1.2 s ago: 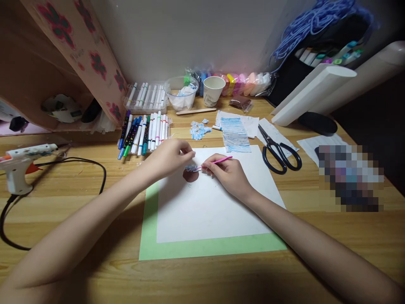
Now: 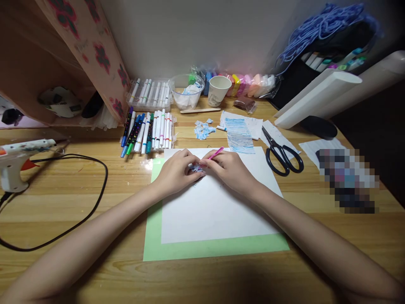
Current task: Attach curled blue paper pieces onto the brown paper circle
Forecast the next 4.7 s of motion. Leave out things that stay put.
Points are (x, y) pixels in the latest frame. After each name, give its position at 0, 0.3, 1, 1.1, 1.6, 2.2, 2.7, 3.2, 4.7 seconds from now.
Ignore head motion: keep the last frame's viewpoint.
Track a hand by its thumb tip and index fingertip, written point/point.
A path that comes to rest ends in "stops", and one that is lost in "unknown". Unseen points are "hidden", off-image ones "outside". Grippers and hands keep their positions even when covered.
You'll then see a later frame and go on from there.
pink stick tool: (213, 157) (220, 159) (214, 161) (219, 158) (216, 158) (214, 160) (240, 159) (237, 161) (242, 155)
small blue paper piece: hidden hidden hidden hidden hidden hidden (200, 135) (194, 134) (192, 173)
left hand: (204, 173)/(201, 168) (205, 173)/(203, 167) (203, 173)/(200, 167) (203, 173)/(200, 167) (203, 173)/(200, 167) (200, 167)/(198, 161) (201, 138)/(199, 133) (198, 137)/(194, 137) (191, 167)/(191, 165)
right hand: (202, 160)/(200, 168) (210, 160)/(207, 169) (205, 162)/(201, 169) (207, 160)/(204, 169) (204, 161)/(203, 169) (204, 161)/(202, 167) (231, 157)/(224, 165) (229, 159)/(222, 166) (234, 152)/(230, 154)

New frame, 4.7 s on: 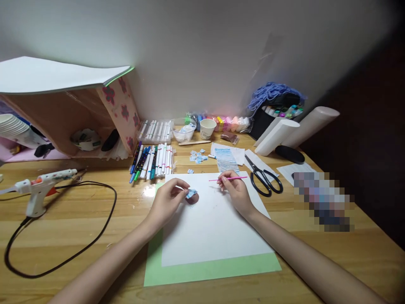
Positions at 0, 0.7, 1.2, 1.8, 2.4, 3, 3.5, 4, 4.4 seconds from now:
pink stick tool: (228, 179) (213, 195) (203, 199) (201, 199) (183, 183) (184, 181) (185, 180) (190, 180) (205, 180)
left hand: (189, 190)/(189, 189) (185, 193)/(183, 185) (184, 194)/(185, 186) (184, 192)/(188, 186) (183, 196)/(183, 190) (187, 194)/(186, 191) (187, 196)/(185, 191) (188, 196)/(186, 192) (191, 194)/(187, 184)
right hand: (222, 176)/(220, 179) (203, 194)/(200, 196) (196, 200)/(191, 201) (194, 198)/(190, 201) (177, 186)/(185, 192) (178, 186)/(185, 191) (180, 188)/(184, 190) (183, 180)/(191, 191) (197, 179)/(194, 187)

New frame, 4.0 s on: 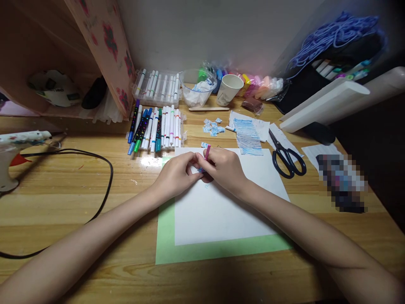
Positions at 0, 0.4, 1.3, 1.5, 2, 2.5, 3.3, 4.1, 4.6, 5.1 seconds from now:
pink stick tool: (207, 155) (232, 157) (213, 148) (213, 150) (205, 160) (205, 160) (208, 160) (231, 142) (246, 152) (248, 153)
left hand: (202, 173)/(199, 168) (209, 172)/(202, 160) (204, 155)/(206, 162) (190, 150)/(194, 161) (196, 160)/(196, 168) (196, 160)/(195, 171) (199, 165)/(197, 172) (203, 171)/(202, 170) (204, 143)/(203, 142) (207, 143)/(204, 141)
right hand: (199, 154)/(207, 168) (221, 156)/(215, 164) (210, 152)/(212, 132) (213, 151)/(208, 146) (209, 159)/(196, 156) (207, 163)/(200, 166) (205, 162)/(208, 165) (226, 145)/(227, 147) (250, 149)/(247, 149) (252, 149)/(248, 149)

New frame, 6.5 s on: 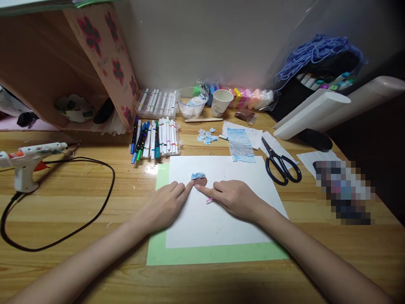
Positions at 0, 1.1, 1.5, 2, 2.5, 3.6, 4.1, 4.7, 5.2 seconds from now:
pink stick tool: (214, 199) (220, 194) (221, 195) (219, 200) (218, 191) (234, 176) (246, 199) (239, 209) (237, 206)
small blue paper piece: hidden hidden hidden hidden hidden (221, 187) (220, 188) (217, 193) (213, 194)
left hand: (182, 198)/(193, 183) (190, 195)/(203, 180) (191, 196)/(203, 181) (190, 201)/(202, 187) (190, 202)/(205, 186) (210, 190)/(215, 184) (213, 195)/(217, 195) (213, 190)/(213, 196) (214, 193)/(212, 201)
right hand: (214, 193)/(198, 188) (221, 188)/(207, 179) (220, 189)/(207, 181) (219, 194)/(207, 187) (221, 188)/(206, 178) (222, 184)/(224, 188) (228, 191)/(224, 192) (223, 199)/(216, 197) (222, 197)/(213, 193)

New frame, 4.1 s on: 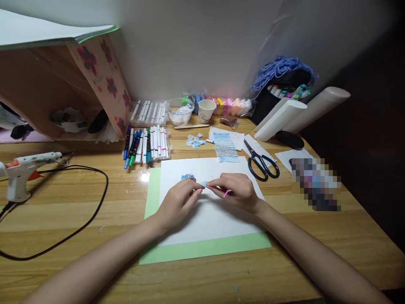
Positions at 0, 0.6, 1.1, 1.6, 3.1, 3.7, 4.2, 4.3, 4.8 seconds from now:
pink stick tool: (227, 193) (222, 203) (220, 200) (222, 204) (216, 170) (205, 167) (220, 166) (219, 168) (210, 174)
small blue paper piece: (204, 185) (201, 189) (198, 191) (201, 194) (198, 178) (193, 178) stops
small blue paper piece: hidden hidden hidden (196, 186) (186, 156) stops
left hand: (199, 192)/(204, 192) (199, 187)/(199, 194) (200, 190)/(199, 198) (194, 184)/(193, 191) (191, 179)/(190, 186) (185, 191)/(180, 202) (185, 190)/(180, 201) (184, 188)/(179, 199) (181, 181)/(176, 193)
right hand: (212, 187)/(208, 188) (208, 195)/(203, 194) (207, 194)/(199, 190) (208, 197)/(205, 200) (200, 179)/(204, 181) (195, 178)/(199, 178) (227, 153)/(213, 170) (222, 159)/(212, 173) (209, 169)/(204, 180)

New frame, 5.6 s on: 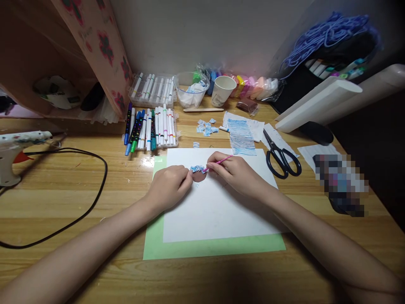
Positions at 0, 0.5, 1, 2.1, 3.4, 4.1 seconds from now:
pink stick tool: (218, 163) (216, 163) (214, 160) (227, 161) (232, 154) (232, 154)
small blue paper piece: (196, 144) (196, 144) (196, 144) (196, 144) (197, 141) (195, 167)
left hand: (190, 174)/(184, 185) (191, 174)/(184, 185) (191, 174)/(184, 185) (191, 173)/(184, 185) (196, 143)/(196, 142) (196, 159)/(197, 165)
right hand: (209, 163)/(209, 171) (210, 167)/(206, 171) (207, 163)/(207, 168) (220, 161)/(215, 171) (229, 150)/(222, 159) (228, 151)/(221, 160)

